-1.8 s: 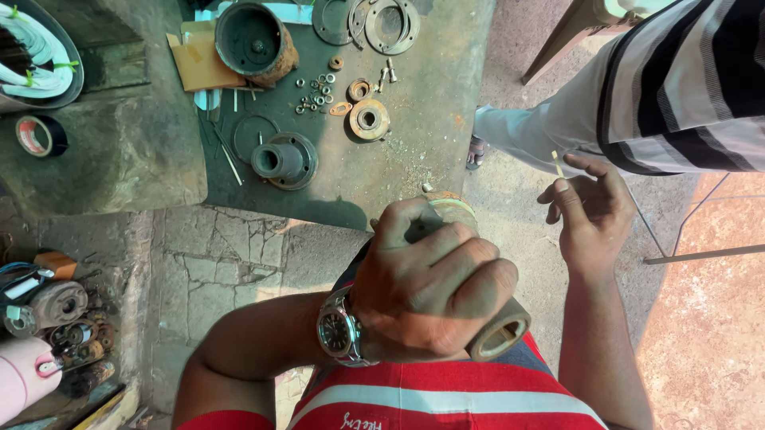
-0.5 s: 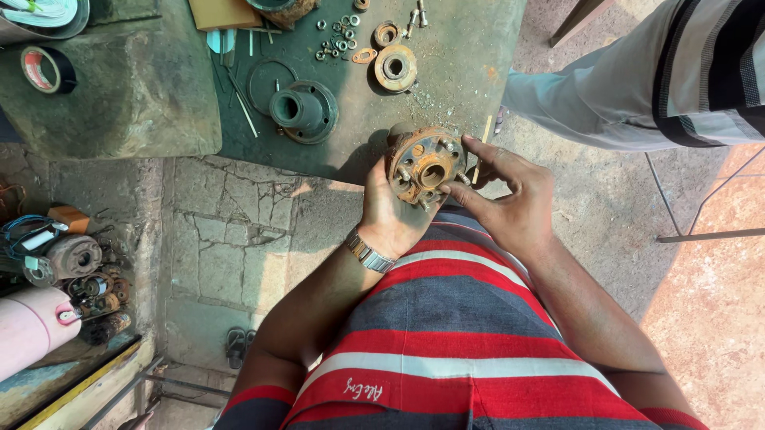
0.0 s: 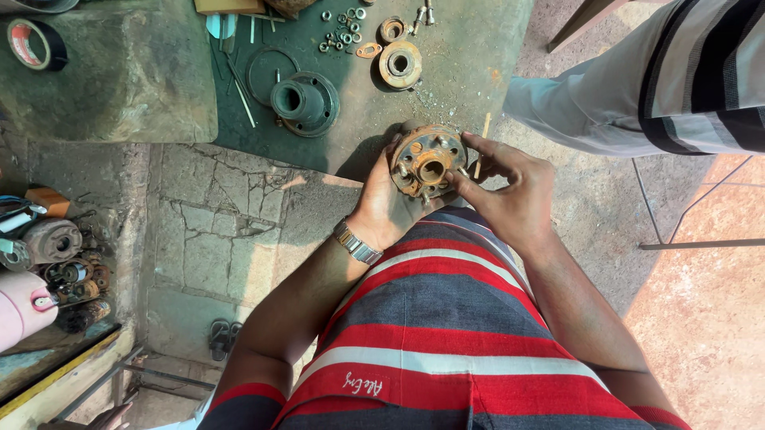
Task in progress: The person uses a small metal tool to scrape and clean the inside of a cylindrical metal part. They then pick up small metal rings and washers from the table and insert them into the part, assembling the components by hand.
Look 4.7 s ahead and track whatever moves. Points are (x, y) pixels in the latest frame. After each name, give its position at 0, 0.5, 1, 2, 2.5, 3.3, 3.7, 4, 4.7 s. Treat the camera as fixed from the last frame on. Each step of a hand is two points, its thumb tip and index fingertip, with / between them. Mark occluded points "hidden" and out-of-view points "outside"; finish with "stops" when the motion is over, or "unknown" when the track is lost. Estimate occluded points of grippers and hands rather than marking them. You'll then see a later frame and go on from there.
rusty flanged cylindrical metal part: (428, 164) (404, 139) (417, 133) (415, 133) (415, 133) (415, 133) (415, 133) hidden hidden
thin pale wooden stick: (483, 141) (461, 95) (483, 75) (469, 63) (470, 59) (487, 40) (381, 231) hidden hidden
flat metal scraper blade: hidden hidden (473, 101) (455, 85) (457, 82) (498, 69) (377, 238) (264, 266) (49, 330)
left hand: (392, 140)/(437, 143) (365, 134)/(406, 142) (385, 125)/(398, 136) (379, 111)/(392, 119) (391, 141)/(390, 136) (375, 169)/(373, 177) (383, 248)/(375, 224) (253, 288)/(253, 282) (49, 315)/(54, 316)
right hand: (449, 179)/(465, 136) (446, 129)/(444, 107) (485, 104)/(469, 92) (479, 90)/(461, 82) (476, 88)/(462, 78) (509, 51)/(500, 67) (396, 225)/(411, 231) (276, 265)/(263, 252) (96, 236)/(94, 237)

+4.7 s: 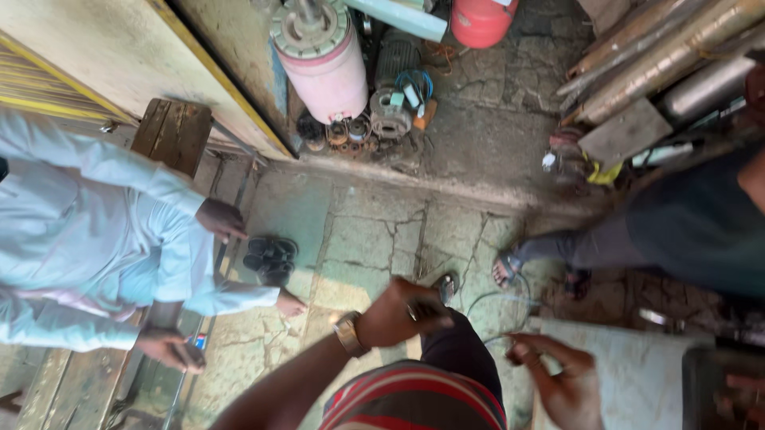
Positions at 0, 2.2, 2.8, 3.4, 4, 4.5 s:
flat metal scraper blade: (423, 312) hidden (432, 135) (473, 274) (566, 410) outside
brown-stained oil bottle with nozzle: hidden hidden (471, 252) (491, 394) outside hidden
left hand: (448, 326)/(440, 320) (345, 75)/(346, 74) (432, 149)/(440, 144) (468, 280)/(480, 284) (558, 409)/(569, 420) outside
right hand: (518, 349)/(511, 337) outside (485, 246)/(490, 249) (498, 416)/(507, 424) outside outside

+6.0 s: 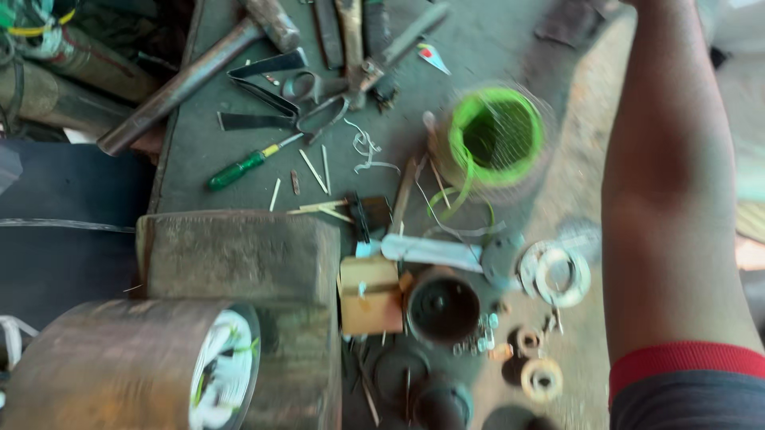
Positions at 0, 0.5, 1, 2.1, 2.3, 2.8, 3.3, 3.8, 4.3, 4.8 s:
rusty flanged cylindrical metal part: outside outside outside outside outside outside outside (556, 424) outside outside
left hand: (321, 398)/(314, 391) (326, 396)/(325, 385) outside outside/(533, 409) outside/(535, 367) (538, 409)/(528, 356) (525, 406)/(522, 351) (518, 403)/(517, 345) (528, 419)/(515, 380) outside/(472, 400)

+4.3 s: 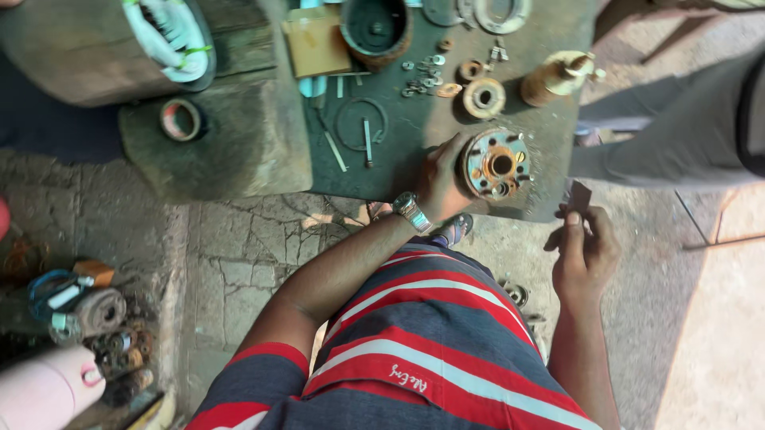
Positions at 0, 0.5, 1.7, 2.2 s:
rusty flanged cylindrical metal part: (495, 165) (430, 175) (453, 172) (442, 154)
flat metal scraper blade: (578, 198) (528, 174) (522, 201) (488, 179)
left hand: (493, 186)/(475, 142) (457, 190)/(429, 150) (437, 197)/(435, 153) (434, 183)/(412, 126)
right hand: (572, 214)/(564, 210) (527, 189)/(534, 184) (583, 205)/(548, 208) (543, 186)/(520, 203)

